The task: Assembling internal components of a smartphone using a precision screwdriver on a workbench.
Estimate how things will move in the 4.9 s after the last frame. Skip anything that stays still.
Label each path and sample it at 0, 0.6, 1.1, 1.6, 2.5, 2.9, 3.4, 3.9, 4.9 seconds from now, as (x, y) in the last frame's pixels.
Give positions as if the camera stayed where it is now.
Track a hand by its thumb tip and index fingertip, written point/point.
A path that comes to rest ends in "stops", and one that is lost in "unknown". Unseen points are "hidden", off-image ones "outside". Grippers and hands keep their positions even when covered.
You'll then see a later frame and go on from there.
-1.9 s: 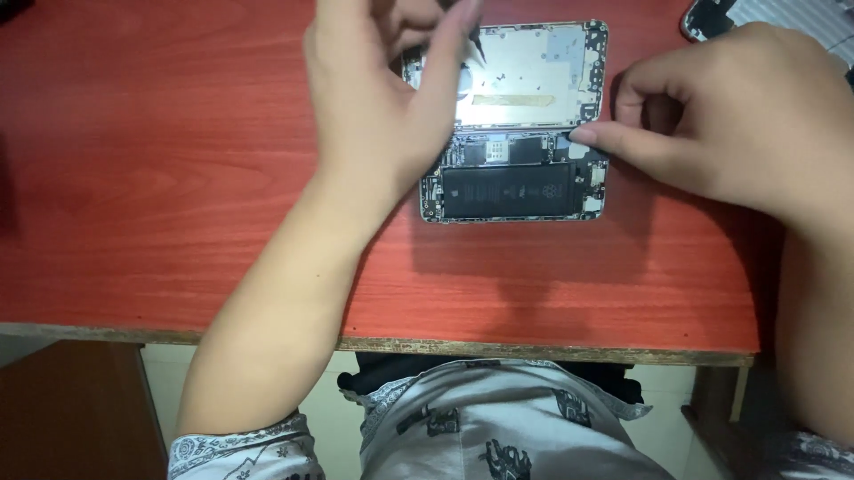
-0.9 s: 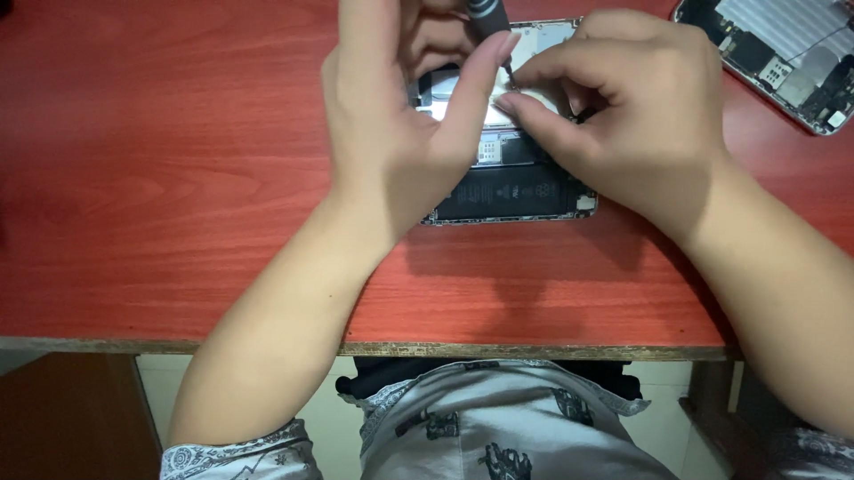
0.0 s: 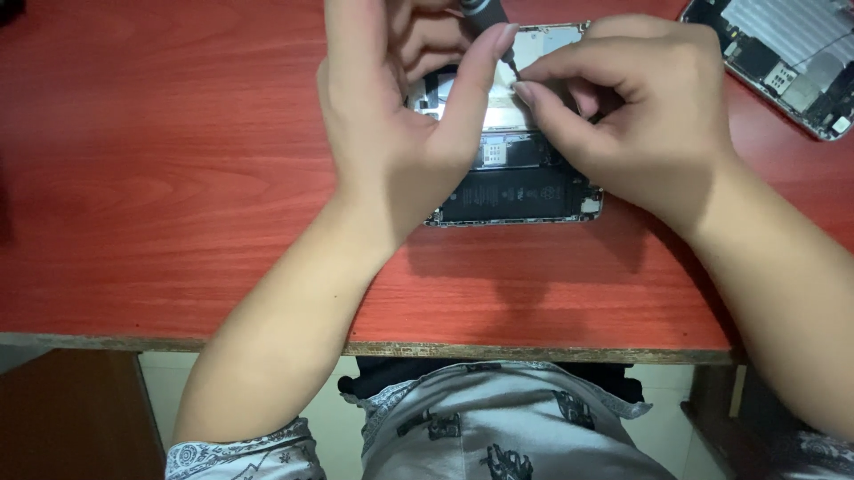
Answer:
gray precision screwdriver: (484, 13) (507, 18) (515, 22) (525, 31) (565, 70) (584, 113) (596, 134) (600, 123) (581, 89)
left hand: (503, 39)/outside (527, 57)/outside (538, 62)/outside (541, 66)/outside (566, 104)/(590, 35) (574, 119)/(615, 75) (595, 119)/(595, 138) (575, 112)/(608, 114) (574, 113)/(604, 34)
right hand: (525, 81)/(527, 88) (526, 85)/(547, 96) (527, 88)/(546, 97) (524, 97)/(544, 89) (590, 150)/(652, 156) (594, 144)/(651, 156) (598, 145)/(649, 155) (590, 145)/(653, 156) (588, 152)/(652, 159)

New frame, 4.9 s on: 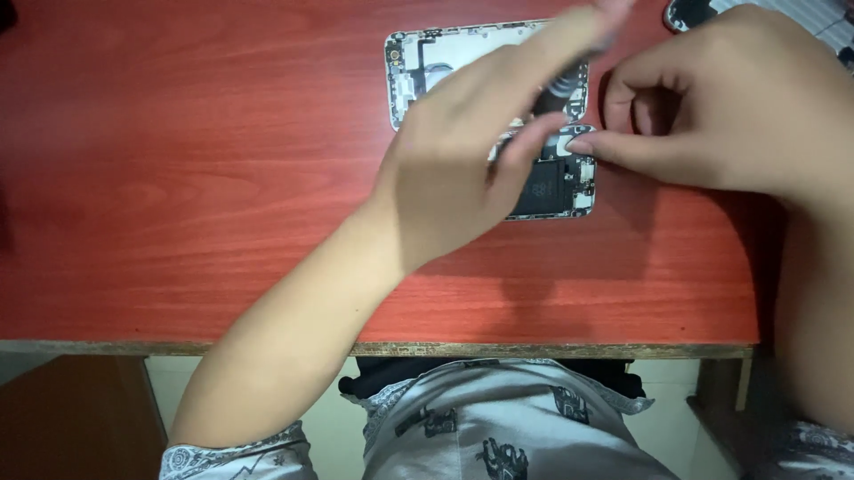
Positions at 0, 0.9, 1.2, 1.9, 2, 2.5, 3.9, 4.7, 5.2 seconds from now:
gray precision screwdriver: (564, 83) (467, 9) (497, 15) (510, 37) (507, 35) (500, 34) (655, 211) (683, 192) (433, 3)
left hand: (559, 107)/(584, 26) (488, 29)/outside (521, 56)/outside (537, 83)/outside (539, 84)/outside (540, 87)/outside (639, 190)/(656, 225) (619, 181)/(690, 157) outside
right hand: (578, 145)/(644, 151) (546, 99)/(548, 95) (525, 103)/(534, 87) (528, 101)/(543, 104) (528, 103)/(543, 104) (611, 35)/(628, 62) (590, 136)/(633, 143) (645, 144)/(632, 143) (575, 113)/(645, 124)

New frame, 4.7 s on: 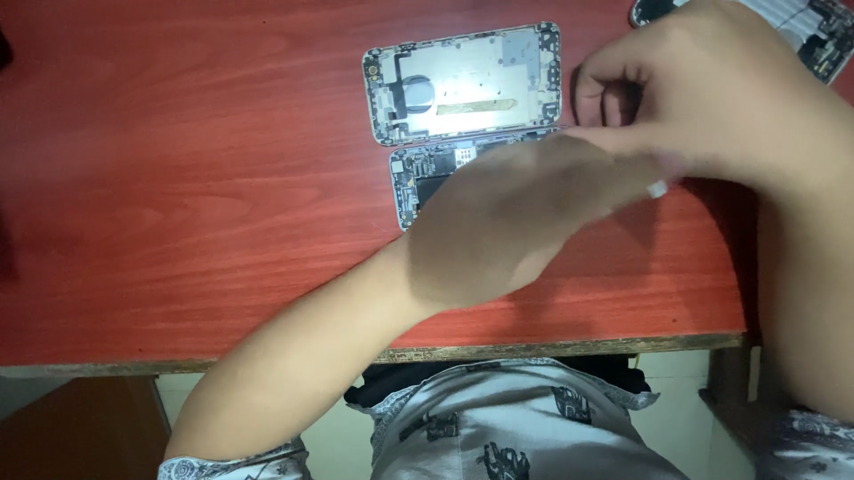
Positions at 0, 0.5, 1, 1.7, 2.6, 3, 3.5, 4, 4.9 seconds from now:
gray precision screwdriver: (651, 188) (400, 20) (415, 19) (466, 64) (566, 158) (580, 167) (579, 165) (580, 165) (582, 181)
left hand: (593, 180)/(652, 154) (403, 8)/outside (435, 32)/outside (492, 96)/(427, 5) (573, 190)/(580, 122) (586, 201)/(603, 133) (587, 200)/(604, 129) (583, 198)/(602, 127) (591, 204)/(612, 153)
right hand: (619, 142)/(608, 142) (550, 116)/(618, 123) (512, 104)/(522, 92) (496, 107)/(510, 111) (586, 126)/(637, 134) (621, 138)/(633, 145) (617, 137)/(643, 143) (610, 138)/(644, 141) (600, 143)/(627, 150)

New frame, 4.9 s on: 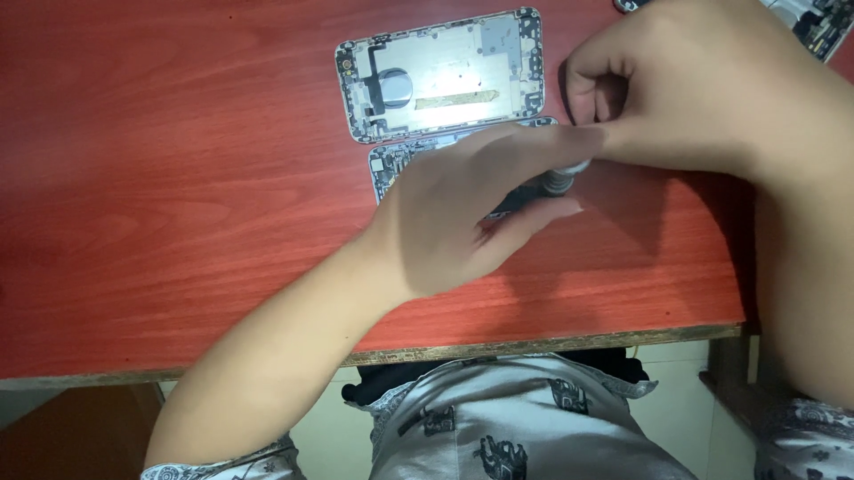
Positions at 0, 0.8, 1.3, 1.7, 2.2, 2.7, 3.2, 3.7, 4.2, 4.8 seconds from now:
gray precision screwdriver: (560, 177) hidden hidden hidden (399, 11) (405, 11) (431, 19) (432, 24) (432, 30) (423, 43)
left hand: (571, 201)/(590, 147) (615, 235)/(609, 251) (618, 229)/(591, 255) (598, 215)/(612, 252) (422, 41)/outside (429, 42)/outside (458, 52)/outside (471, 67)/outside (473, 73)/outside (457, 84)/outside
right hand: (584, 134)/(611, 141) (572, 138)/(608, 136) (577, 133)/(603, 139) (578, 134)/(605, 137) (535, 129)/(609, 132) (528, 81)/(541, 71) (529, 79)/(534, 75) (490, 96)/(504, 84) (492, 92)/(506, 95) (509, 90)/(516, 65)

